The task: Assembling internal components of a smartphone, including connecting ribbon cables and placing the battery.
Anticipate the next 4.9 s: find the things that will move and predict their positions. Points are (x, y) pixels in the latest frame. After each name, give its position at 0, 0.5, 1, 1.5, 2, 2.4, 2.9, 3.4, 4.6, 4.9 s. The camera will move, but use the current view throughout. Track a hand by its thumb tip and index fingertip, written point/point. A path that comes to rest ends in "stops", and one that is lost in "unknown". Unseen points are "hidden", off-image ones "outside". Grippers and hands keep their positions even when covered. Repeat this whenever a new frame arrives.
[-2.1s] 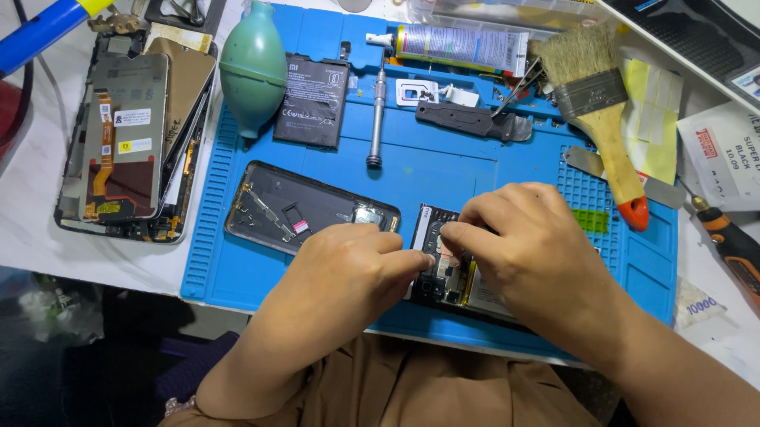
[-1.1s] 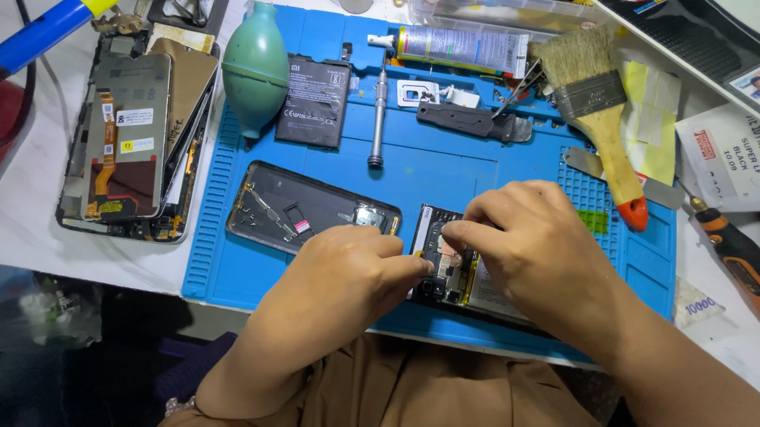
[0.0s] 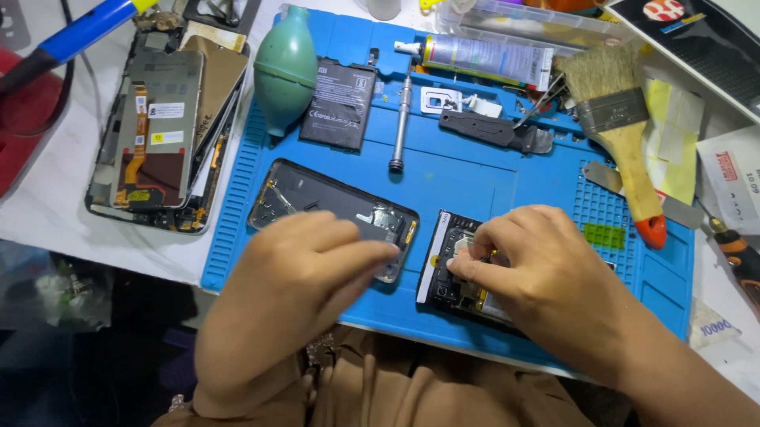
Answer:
silver precision screwdriver: (401, 122) (401, 122) (401, 122) (401, 122) (401, 122) (395, 108) (611, 312) (615, 373) (632, 350) (647, 329)
left hand: (385, 264)/(387, 258) (250, 213)/(255, 209) (269, 211)/(269, 211) (258, 208)/(255, 212) (250, 206)/(255, 206) (330, 275)/(327, 273) (406, 282)/(393, 261) (439, 291)/(422, 274) (457, 293)/(440, 289) (457, 305)/(440, 249)
right hand: (480, 273)/(454, 260) (486, 271)/(454, 268) (490, 270)/(450, 267) (511, 226)/(481, 210) (453, 190)/(419, 177) (387, 136)/(381, 157) unknown

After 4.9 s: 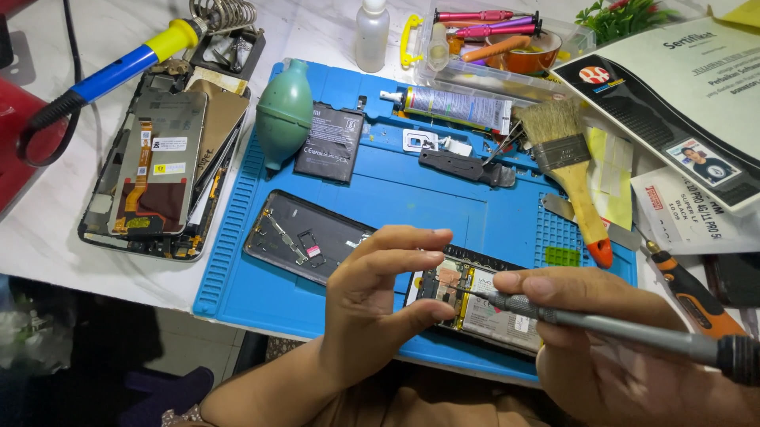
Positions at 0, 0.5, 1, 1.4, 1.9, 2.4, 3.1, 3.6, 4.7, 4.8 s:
silver precision screwdriver: (606, 326) (598, 261) (523, 266) (496, 266) (504, 252) (512, 253) (519, 254) (492, 246) stops
left hand: (452, 310)/(436, 262) (406, 295)/(393, 310) (420, 302)/(404, 311) (417, 297)/(402, 312) (427, 299)/(405, 302) (435, 290)/(425, 284) (418, 268)/(435, 258) (412, 272)/(435, 258) (424, 283)/(432, 262) (430, 309)/(429, 267)
right hand: (552, 318)/(532, 299) (558, 255)/(557, 240) (486, 273)/(565, 249) (478, 277)/(522, 243) (484, 264)/(530, 232) (493, 265)/(546, 229) (500, 261)/(566, 221) (477, 262)/(521, 216) (471, 259)/(513, 214) (472, 258)/(518, 211)

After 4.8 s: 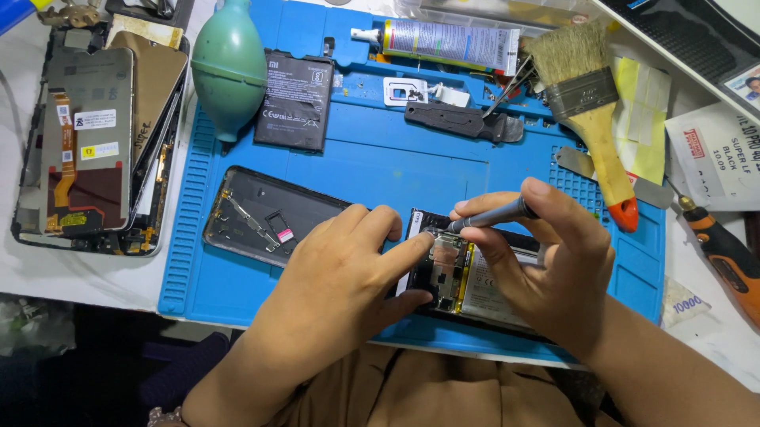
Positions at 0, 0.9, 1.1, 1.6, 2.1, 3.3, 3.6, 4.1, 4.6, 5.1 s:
silver precision screwdriver: (488, 218) (499, 210) (498, 211) (490, 211) (484, 214) (481, 205) (477, 210) (479, 209) (471, 221) (456, 232)
right hand: (468, 239)/(525, 183) (476, 233)/(544, 176) (478, 232)/(541, 175) (472, 230)/(531, 175) (464, 235)/(509, 187) (466, 226)/(513, 172) (472, 226)/(509, 183) (470, 227)/(511, 181) (467, 240)/(495, 195) (457, 245)/(470, 223)

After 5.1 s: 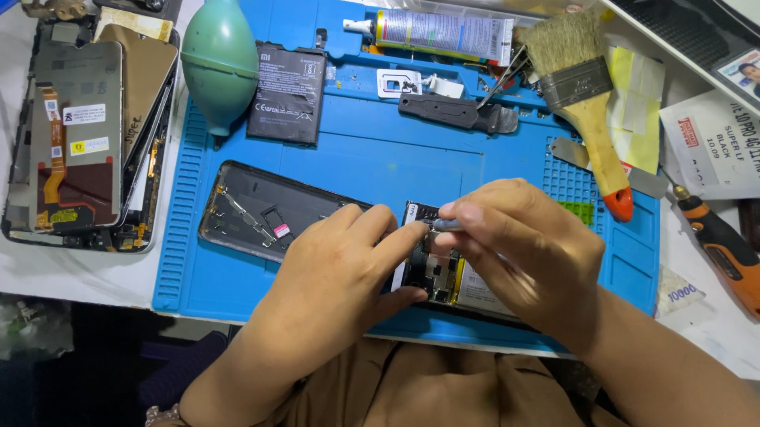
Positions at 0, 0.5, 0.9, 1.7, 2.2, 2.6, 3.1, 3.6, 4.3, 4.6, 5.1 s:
silver precision screwdriver: (449, 224) (442, 223) (445, 219) (439, 225) (442, 227) (466, 225) (485, 184) (457, 205) (455, 207) (450, 208) (457, 202)
left hand: (416, 293)/(416, 237) (415, 293)/(415, 234) (417, 296)/(411, 236) (413, 296)/(415, 237) (406, 283)/(402, 251) (403, 281)/(402, 253) (400, 273)/(403, 253) (397, 269)/(396, 255) (391, 277)/(408, 279) (398, 280)/(390, 294) (412, 268)/(384, 295)
right hand: (450, 237)/(462, 214) (463, 226)/(454, 211) (462, 222)/(461, 198) (451, 234)/(455, 213) (453, 231)/(458, 216) (441, 247)/(487, 206) (480, 205)/(437, 208) (442, 230)/(438, 242) (447, 232)/(431, 230) (444, 229)/(439, 244) (451, 220)/(433, 217)

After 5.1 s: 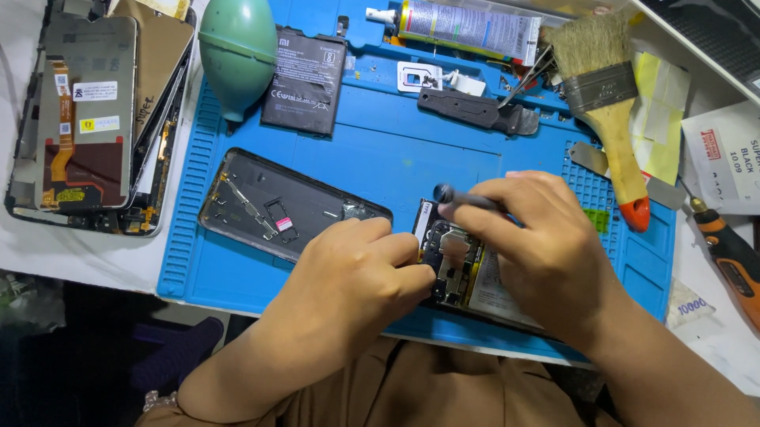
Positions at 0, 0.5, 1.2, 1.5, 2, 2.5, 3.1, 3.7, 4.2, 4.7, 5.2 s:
silver precision screwdriver: (477, 203) (514, 212) (361, 219) (220, 193) (145, 172) (150, 169) (147, 141) (169, 202) (171, 195) (462, 241) (467, 257)
left hand: (426, 267)/(396, 293) (393, 272)/(394, 297) (408, 297)/(407, 304) (374, 305)/(388, 318) (379, 311)/(391, 326) (388, 319)/(382, 353) (383, 310)/(392, 324) (394, 316)/(399, 333) (379, 306)/(387, 327) (391, 290)/(388, 300) (392, 280)/(380, 300)
right hand: (469, 220)/(451, 216) (509, 206)/(499, 209) (363, 234)/(362, 158) (235, 228)/(207, 127) (163, 201)/(124, 120) (166, 198)/(128, 126) (171, 179)/(110, 91) (191, 229)/(196, 238) (182, 201)/(198, 197) (432, 278)/(432, 269) (441, 282)/(437, 276)

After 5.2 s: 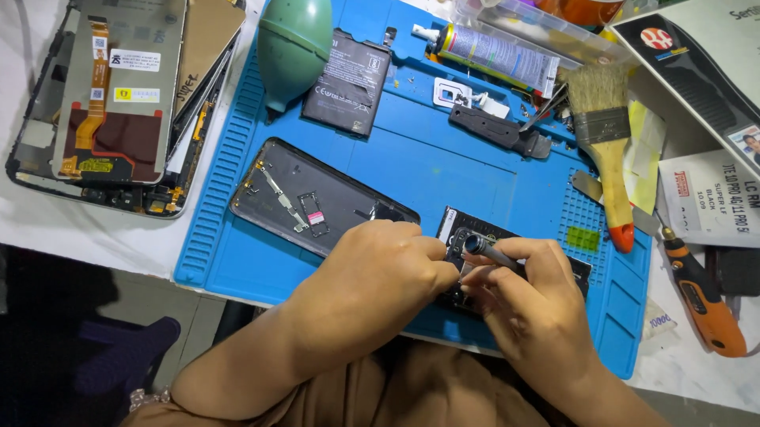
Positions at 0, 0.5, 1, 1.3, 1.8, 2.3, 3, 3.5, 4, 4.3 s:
silver precision screwdriver: (501, 259) (558, 292) (570, 327) (690, 342) (704, 383) (668, 362) (647, 347) (644, 313) (602, 283) (575, 282)
left hand: (431, 276)/(421, 294) (489, 285)/(490, 290) (499, 302)/(494, 311) (477, 244)/(478, 261) (515, 263)/(506, 288) (507, 263)/(504, 279) (501, 260)/(506, 271) (507, 268)/(502, 272) (425, 217)/(424, 222) (390, 252)/(392, 261)
right hand: (474, 281)/(472, 275) (504, 295)/(507, 292) (540, 304)/(529, 301) (617, 345)/(646, 319) outside/(706, 302) (577, 276)/(605, 276) (562, 256)/(588, 261) (578, 314)/outside (524, 287)/(703, 300) (527, 291)/(660, 290)

